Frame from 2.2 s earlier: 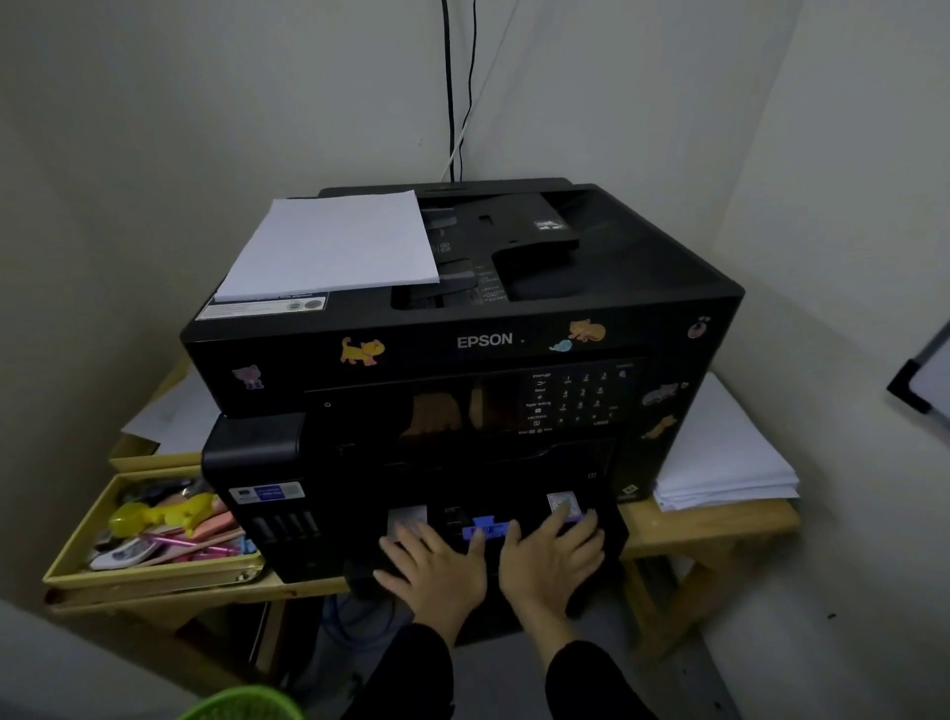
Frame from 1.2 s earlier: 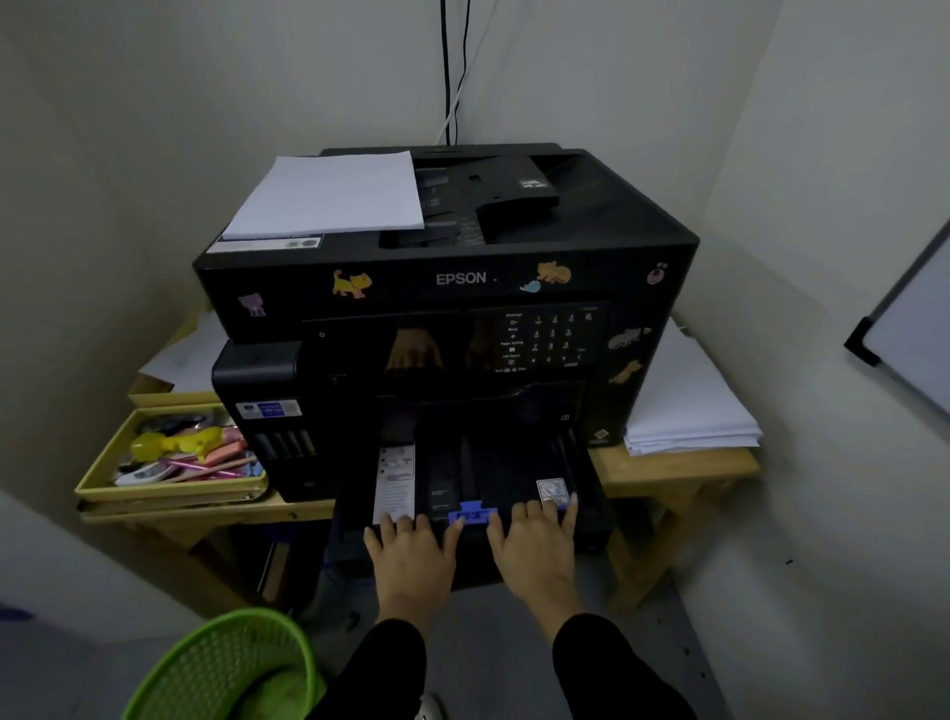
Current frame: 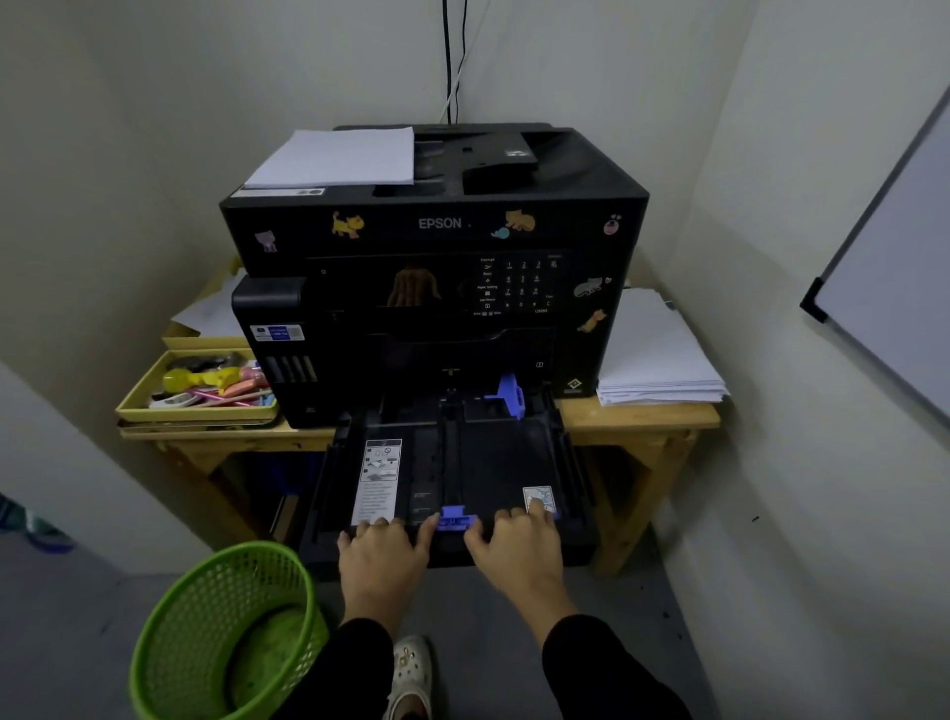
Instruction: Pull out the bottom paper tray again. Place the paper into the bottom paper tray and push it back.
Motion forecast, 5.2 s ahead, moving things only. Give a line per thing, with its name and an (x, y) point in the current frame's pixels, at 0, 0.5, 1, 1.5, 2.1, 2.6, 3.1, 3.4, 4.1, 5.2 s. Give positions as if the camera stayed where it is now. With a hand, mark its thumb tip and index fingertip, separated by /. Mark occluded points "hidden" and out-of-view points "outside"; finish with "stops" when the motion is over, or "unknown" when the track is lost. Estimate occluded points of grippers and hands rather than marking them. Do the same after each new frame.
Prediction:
stack of white paper: (338, 157) (338, 157) (338, 157) (338, 154) (338, 84) (339, 15) (331, 27) (330, 14) (443, 163) (459, 482)
left hand: (433, 517)/(398, 540) (438, 389)/(405, 378) (353, 147)/(331, 133) (348, 155)/(333, 153) unknown
right hand: (475, 519)/(502, 539) (465, 384)/(476, 395) (422, 136)/(419, 138) (397, 150)/(407, 156) unknown

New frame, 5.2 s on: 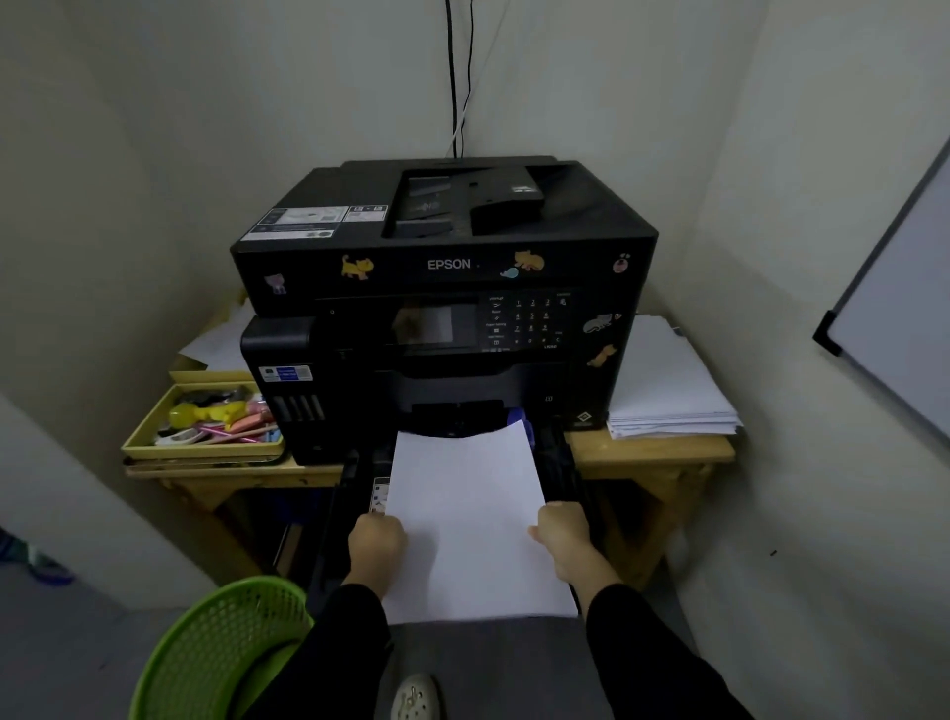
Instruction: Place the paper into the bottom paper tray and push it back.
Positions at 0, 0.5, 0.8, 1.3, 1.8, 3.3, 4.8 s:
black printer paper tray: (463, 520) (463, 520) (463, 520) (463, 520) (463, 520) (463, 520) (462, 490)
stack of white paper: (469, 523) (469, 520) (469, 519) (469, 517) (467, 500) (465, 498) (465, 447)

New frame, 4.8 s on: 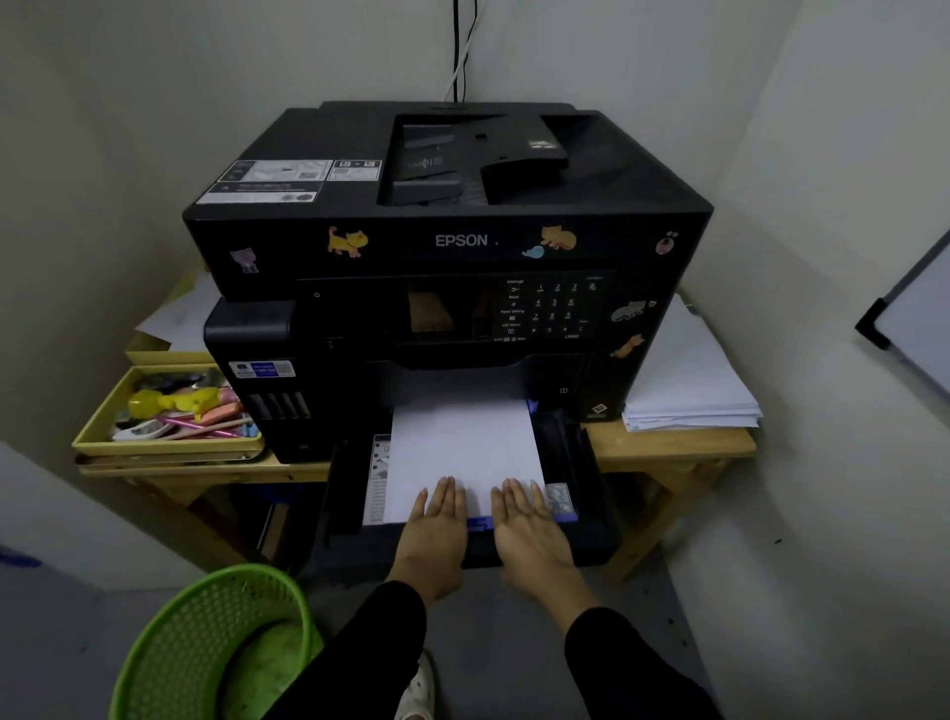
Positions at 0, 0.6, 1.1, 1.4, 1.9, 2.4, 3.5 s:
black printer paper tray: (469, 493) (462, 446) (462, 443) (463, 432) (460, 405) (461, 398) (464, 392)
left hand: (448, 544)/(458, 472) (437, 477)/(438, 418) (420, 424)/(390, 499) (414, 378)/(423, 434) (398, 344)/(420, 391) (401, 345)/(422, 389) (404, 348)/(424, 383)
right hand: (507, 541)/(496, 472) (506, 480)/(501, 415) (512, 438)/(564, 485) (535, 381)/(553, 461) (534, 349)/(534, 414) (534, 344)/(524, 390) (535, 346)/(535, 387)

